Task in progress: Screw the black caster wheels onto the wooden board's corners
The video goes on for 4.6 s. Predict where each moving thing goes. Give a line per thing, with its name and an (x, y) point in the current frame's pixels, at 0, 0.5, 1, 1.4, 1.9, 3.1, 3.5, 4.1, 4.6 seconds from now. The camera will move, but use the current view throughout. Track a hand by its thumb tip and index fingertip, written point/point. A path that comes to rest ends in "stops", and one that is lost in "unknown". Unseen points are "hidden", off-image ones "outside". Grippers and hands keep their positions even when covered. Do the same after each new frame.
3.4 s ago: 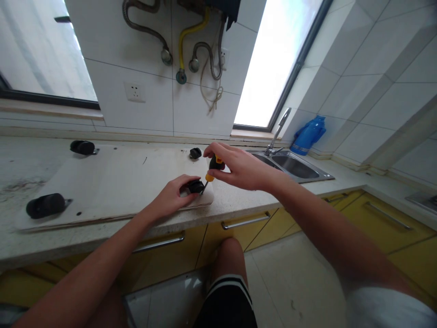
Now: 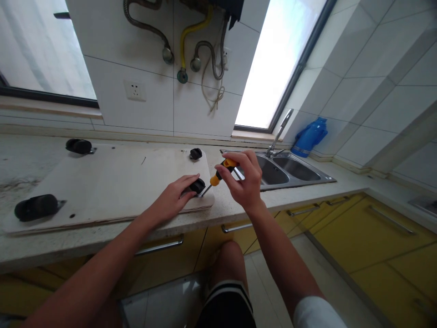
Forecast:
yellow and black screwdriver: (217, 178) (222, 146) (211, 164) (206, 168) (211, 167) (216, 169) (217, 166) (214, 155) (208, 154)
white wooden board: (117, 184) (117, 184) (117, 184) (117, 184) (117, 184) (144, 187) (139, 185) (142, 173) (142, 173)
left hand: (196, 191)/(202, 176) (197, 191)/(200, 178) (195, 190)/(198, 180) (195, 190)/(198, 178) (198, 192)/(198, 172) (58, 177)/(65, 177) (58, 169)/(50, 171) (177, 143)/(176, 140) (187, 155)/(186, 152)
right hand: (220, 166)/(219, 154) (228, 122)/(225, 127) (212, 148)/(208, 152) (209, 147)/(206, 153) (212, 149)/(209, 154) (212, 152)/(211, 157) (216, 150)/(215, 155) (225, 142)/(224, 154) (222, 141)/(220, 151)

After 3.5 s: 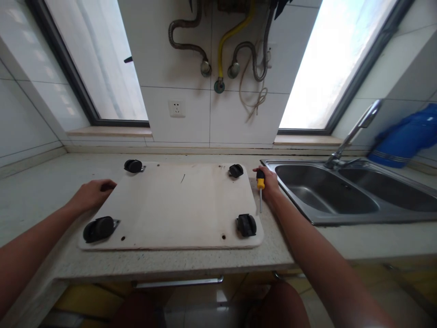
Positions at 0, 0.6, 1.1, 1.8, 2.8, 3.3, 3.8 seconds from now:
yellow and black screwdriver: (261, 184) (256, 171) (249, 169) (252, 169) (258, 166) (259, 168) (263, 168)
white wooden board: (179, 201) (181, 202) (181, 202) (181, 202) (180, 202) (183, 195) (181, 192)
black caster wheel: (247, 225) (247, 225) (247, 225) (247, 225) (247, 225) (247, 225) (252, 208)
left hand: (119, 186)/(115, 187) (216, 163)/(214, 159) (226, 174)/(225, 170) (226, 173)/(225, 170) (196, 244)/(204, 212) (194, 231)/(202, 210) (253, 218)/(259, 205)
right hand: (258, 164)/(257, 170) (271, 155)/(269, 169) (267, 154)/(265, 165) (270, 153)/(269, 164) (275, 157)/(268, 164) (275, 157)/(269, 165) (277, 160)/(272, 166)

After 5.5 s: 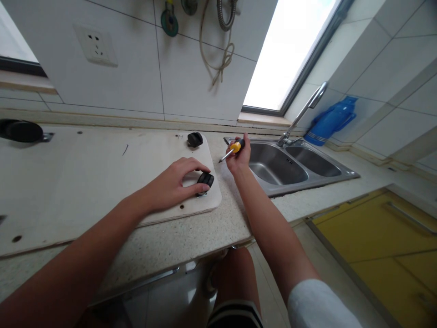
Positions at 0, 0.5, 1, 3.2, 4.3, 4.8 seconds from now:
yellow and black screwdriver: (235, 148) (238, 150) (248, 160) (202, 161) (210, 164) (209, 162)
black caster wheel: (205, 182) (204, 183) (196, 181) (199, 182) (192, 182) (193, 182)
right hand: (245, 133)/(237, 139) (248, 130)/(242, 136) (289, 124)/(266, 134) (199, 162)/(187, 160) (207, 180)/(191, 173) (207, 173)/(198, 159)

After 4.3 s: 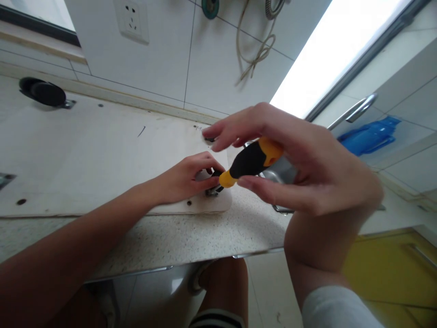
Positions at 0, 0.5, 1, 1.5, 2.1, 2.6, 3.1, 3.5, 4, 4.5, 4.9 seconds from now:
yellow and black screwdriver: (242, 166) (243, 163) (238, 163) (240, 159) (240, 164) (237, 157) (238, 158) (239, 157) (240, 164) stops
right hand: (233, 183)/(219, 173) (236, 176)/(231, 157) (227, 171)/(226, 154) (225, 166)/(229, 153) (234, 184)/(214, 164) (219, 168)/(223, 157) (223, 169)/(234, 157) (218, 171)/(226, 154) (241, 183)/(230, 173) (231, 184)/(216, 170) (243, 181)/(223, 160)

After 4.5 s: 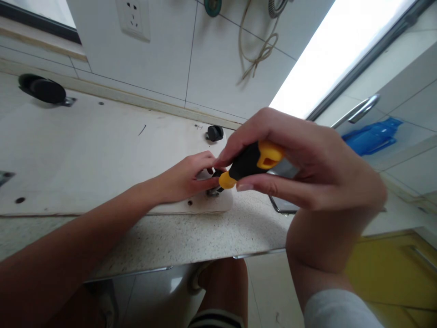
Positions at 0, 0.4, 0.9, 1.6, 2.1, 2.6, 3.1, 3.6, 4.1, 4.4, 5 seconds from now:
yellow and black screwdriver: (242, 167) (244, 164) (244, 163) (242, 161) (249, 163) (261, 166) (259, 164) (256, 164) (252, 171) (254, 160) (250, 166)
left hand: (224, 181)/(227, 177) (224, 181)/(228, 176) (224, 180)/(227, 176) (224, 180)/(226, 174) (225, 180)/(226, 177) (225, 180)/(225, 173) (225, 175)/(220, 169) (225, 175)/(219, 172) stops
right hand: (235, 184)/(219, 169) (246, 180)/(227, 159) (246, 176)/(232, 163) (237, 170)/(241, 155) (228, 165)/(253, 161) (235, 159)/(265, 164) (237, 156)/(263, 161) (234, 153)/(261, 162) (227, 171)/(261, 179) (236, 150)/(257, 160) (244, 161)/(232, 160)

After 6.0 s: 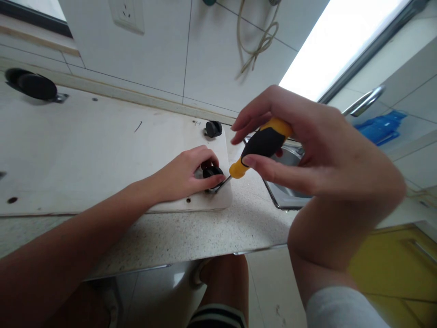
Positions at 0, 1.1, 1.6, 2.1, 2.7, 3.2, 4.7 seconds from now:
yellow and black screwdriver: (253, 152) (240, 143) (239, 142) (241, 144) (240, 142) (240, 143) (243, 145)
left hand: (227, 178)/(218, 171) (222, 191)/(223, 169) (222, 190)/(223, 170) (221, 190)/(223, 170) (217, 188)/(222, 168) (218, 189)/(221, 164) outside
right hand: (240, 165)/(233, 145) (257, 136)/(253, 145) (256, 138)/(253, 146) (257, 136)/(252, 145) (257, 135)/(252, 145) (257, 135)/(251, 144) (259, 134)/(254, 147)

